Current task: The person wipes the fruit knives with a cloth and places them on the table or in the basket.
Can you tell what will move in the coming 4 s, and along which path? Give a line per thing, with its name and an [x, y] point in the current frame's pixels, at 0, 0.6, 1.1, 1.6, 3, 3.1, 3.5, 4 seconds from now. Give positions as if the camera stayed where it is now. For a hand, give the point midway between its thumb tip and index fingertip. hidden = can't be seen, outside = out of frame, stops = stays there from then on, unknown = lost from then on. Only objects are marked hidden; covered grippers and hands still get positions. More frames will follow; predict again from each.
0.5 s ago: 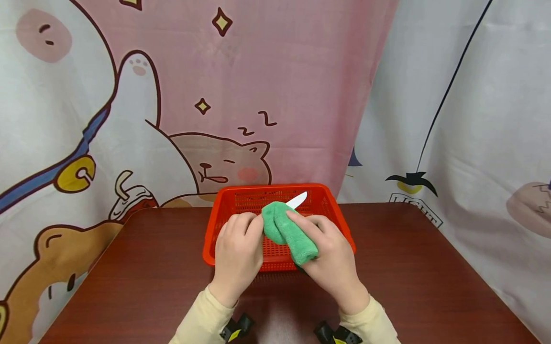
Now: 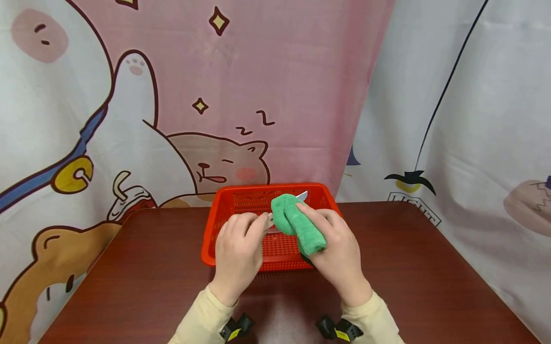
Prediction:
green cloth: [298, 224] [314, 215] [326, 210] [337, 207] [290, 230] [289, 230] [292, 227] [311, 217]
white-handled fruit knife: [270, 219] [277, 217] [276, 217] [272, 214] [292, 201] [293, 201] [296, 199] [275, 215]
right hand: [309, 222] [324, 215] [335, 210] [347, 206] [303, 229] [302, 230] [305, 228] [321, 217]

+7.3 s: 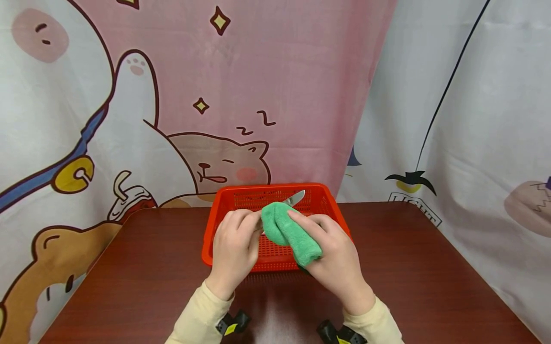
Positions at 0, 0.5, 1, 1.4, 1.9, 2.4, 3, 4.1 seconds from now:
green cloth: [290, 232] [292, 230] [304, 222] [316, 215] [323, 213] [330, 212] [335, 213] [343, 212]
white-handled fruit knife: [291, 201] [295, 202] [273, 216] [275, 215] [275, 215] [275, 216] [273, 216] [272, 220]
right hand: [302, 231] [304, 230] [315, 223] [326, 218] [332, 215] [339, 212] [344, 213] [352, 212]

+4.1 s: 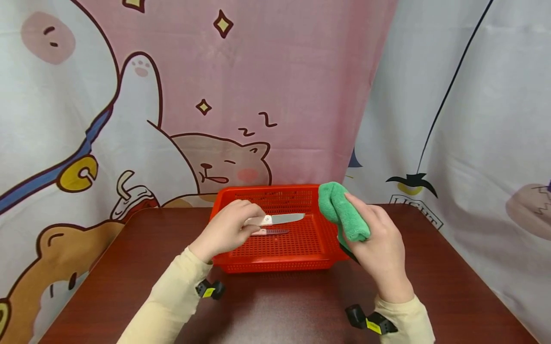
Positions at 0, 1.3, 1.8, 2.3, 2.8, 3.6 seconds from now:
green cloth: [343, 212] [345, 211] [348, 210] [358, 212] [362, 216] [363, 221]
white-handled fruit knife: [272, 220] [276, 205] [273, 213] [269, 217] [267, 222] [265, 223]
left hand: [267, 225] [274, 207] [274, 214] [271, 220] stops
right hand: [352, 213] [355, 213] [358, 212] [367, 216] [373, 219] [374, 224]

